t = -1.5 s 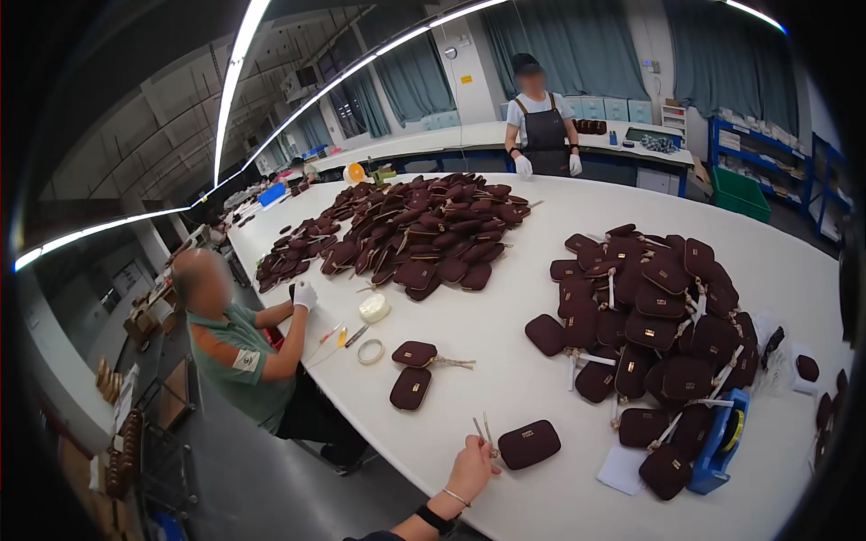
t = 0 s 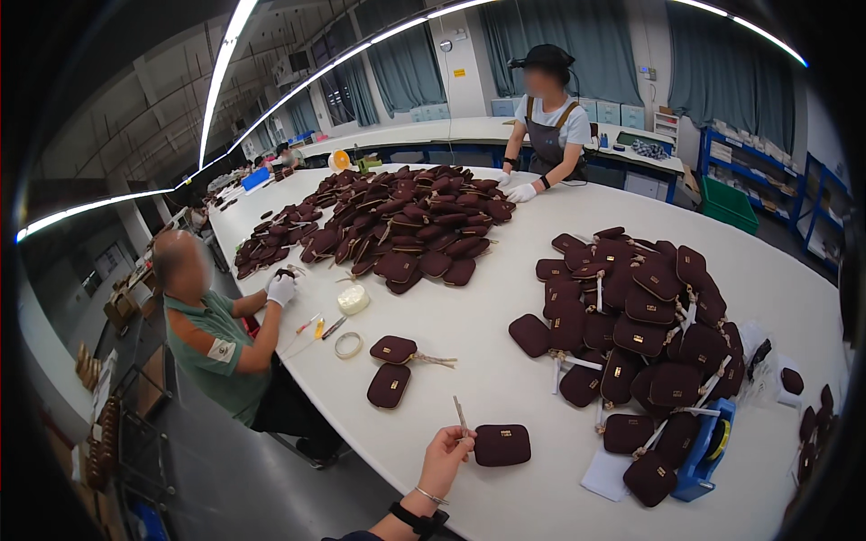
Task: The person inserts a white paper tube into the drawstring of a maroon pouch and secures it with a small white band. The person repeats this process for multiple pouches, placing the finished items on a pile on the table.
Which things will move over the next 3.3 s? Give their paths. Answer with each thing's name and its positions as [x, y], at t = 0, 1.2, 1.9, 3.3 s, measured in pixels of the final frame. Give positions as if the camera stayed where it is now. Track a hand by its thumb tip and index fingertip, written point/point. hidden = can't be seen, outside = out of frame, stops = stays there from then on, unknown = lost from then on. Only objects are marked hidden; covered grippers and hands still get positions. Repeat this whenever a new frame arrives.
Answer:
maroon pouch with drawstring: [502, 445] [532, 480] [550, 511] [550, 509]
white paper wrapper: hidden [619, 504] [626, 477] [600, 524]
left hand: [470, 439]/[468, 433] [527, 477]/[531, 471] [558, 493]/[567, 488] [568, 503]/[574, 501]
right hand: outside [634, 505]/[628, 506] [635, 488]/[629, 482] [650, 477]/[630, 489]

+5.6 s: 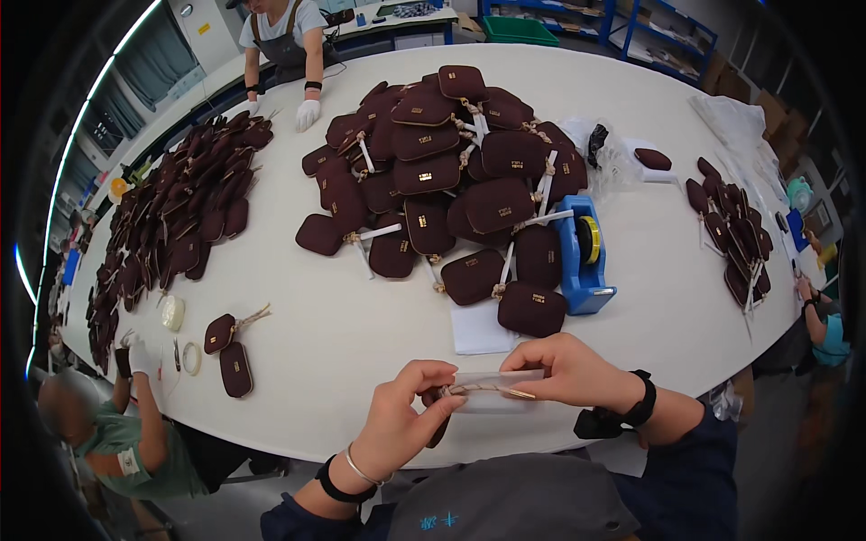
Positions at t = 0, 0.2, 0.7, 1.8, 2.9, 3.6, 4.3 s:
maroon pouch with drawstring: [436, 419] [435, 412] [440, 415] [448, 408] [458, 413] [453, 382] [452, 381]
white paper wrapper: [495, 392] [497, 394] [500, 382] [505, 377] [497, 390] [510, 394] [508, 393]
left hand: [461, 402]/[448, 371] [463, 404]/[447, 365] [468, 400]/[455, 364] [463, 404]/[458, 364] [460, 395]/[464, 374] [475, 400]/[473, 378] [469, 404]/[471, 374]

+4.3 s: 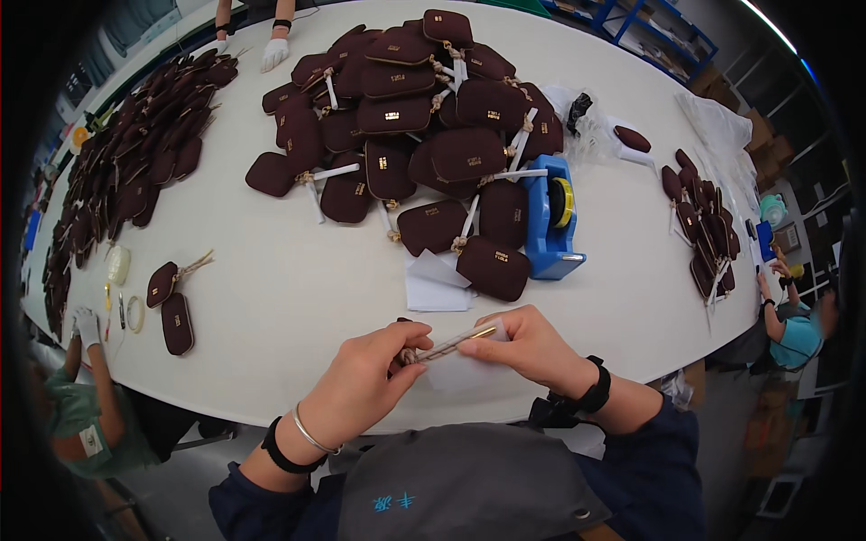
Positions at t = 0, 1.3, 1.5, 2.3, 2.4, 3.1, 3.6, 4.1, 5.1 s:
maroon pouch with drawstring: [405, 341] [405, 351] [407, 343] [399, 352] [398, 352] [403, 350] [404, 352] [405, 359] [379, 339]
white paper wrapper: [467, 358] [467, 368] [469, 369] [464, 375] [464, 375] [464, 381] [465, 381] [461, 386] [438, 343]
left hand: [423, 368]/[427, 334] [427, 376]/[431, 348] [428, 374]/[432, 348] [422, 376]/[423, 351] [423, 377]/[423, 350] [427, 375]/[424, 355] [435, 375]/[433, 363] [429, 378]/[430, 368] [420, 367]/[413, 362]
right hand: [463, 346]/[458, 349] [469, 350]/[471, 359] [470, 354]/[465, 356] [470, 358]/[485, 369] [469, 357]/[495, 370] [467, 357]/[467, 365] [471, 366]/[479, 376] [483, 362]/[464, 357] [451, 359]/[458, 350]

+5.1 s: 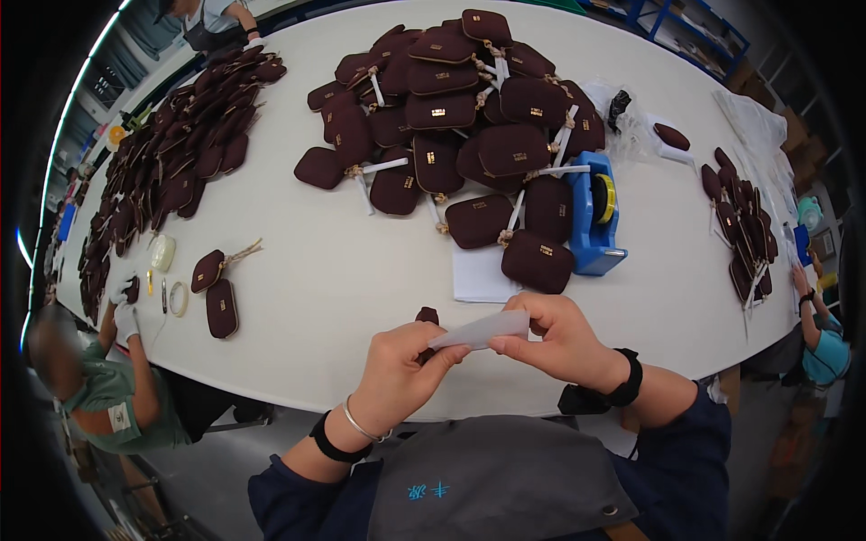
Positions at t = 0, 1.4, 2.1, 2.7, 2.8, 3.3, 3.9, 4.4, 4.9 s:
maroon pouch with drawstring: [426, 325] [429, 353] [425, 341] [429, 352] [426, 330] [420, 331] [415, 334] [439, 355] [433, 357]
white paper wrapper: [483, 330] [484, 336] [488, 330] [475, 339] [477, 338] [480, 336] [482, 343] stops
right hand: [495, 345]/[502, 338] [497, 341]/[500, 336] [503, 332]/[505, 339] [499, 342]/[499, 341] [499, 340]/[498, 335] [502, 335]/[500, 339] [505, 336]/[511, 338] [510, 341]/[507, 334] [624, 252]/[625, 254]

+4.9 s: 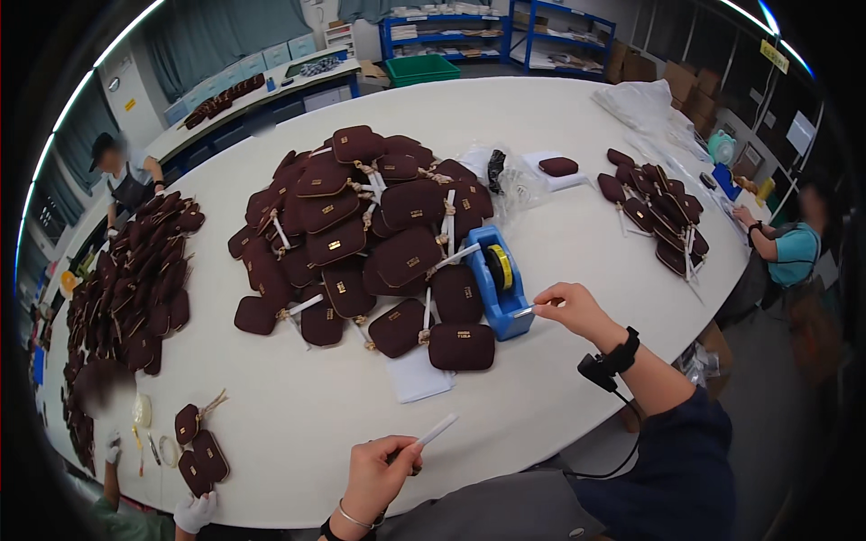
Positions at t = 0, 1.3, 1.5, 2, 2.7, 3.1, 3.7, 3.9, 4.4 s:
maroon pouch with drawstring: [392, 457] [397, 449] [410, 442] [418, 438] [383, 428] [382, 432] [389, 433] [417, 433] [479, 431]
white paper wrapper: [436, 431] [442, 424] [459, 418] [461, 418] [462, 423] [475, 422] [471, 424] [459, 401] hidden
small piece of clear tape: [522, 312] [503, 367] [471, 404] [455, 416] [456, 414] hidden hidden hidden hidden
left hand: [417, 446]/[420, 446] [421, 437]/[426, 440] [431, 433]/[434, 438] [440, 427]/[442, 434] [441, 431]/[442, 431] [442, 435]/[440, 434] [450, 435]/[448, 427] [448, 425]/[456, 420] [454, 404]/[463, 408]
right hand: [537, 305]/[539, 305] [508, 363]/[512, 369] [479, 392]/[473, 397] [458, 413]/[457, 411] [466, 428]/[463, 412] [476, 444]/[466, 425] [471, 420]/[462, 423] [471, 432]/[451, 406] [469, 458]/[456, 435]

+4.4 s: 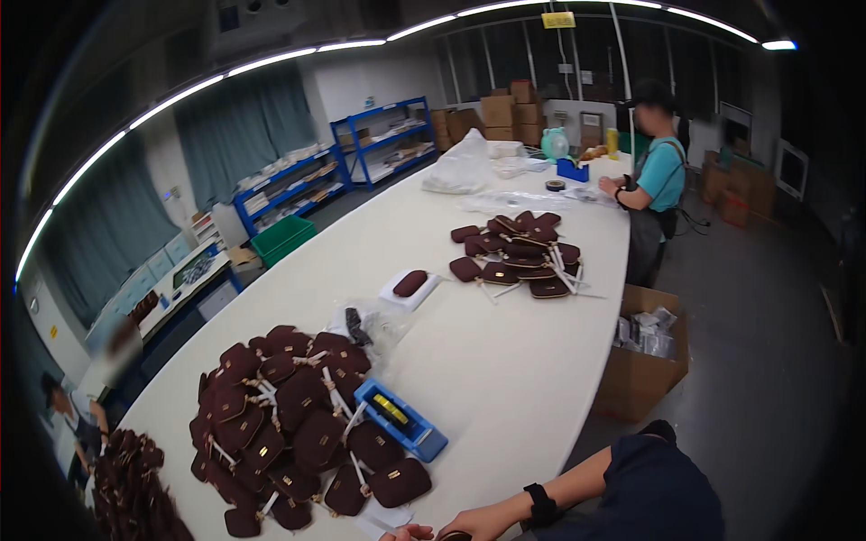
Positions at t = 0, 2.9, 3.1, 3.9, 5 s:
maroon pouch with drawstring: [455, 536] hidden hidden outside outside
right hand: outside [554, 410]/[550, 390] [553, 406]/[549, 387] [561, 381]/[557, 364] [438, 492]/[447, 486]

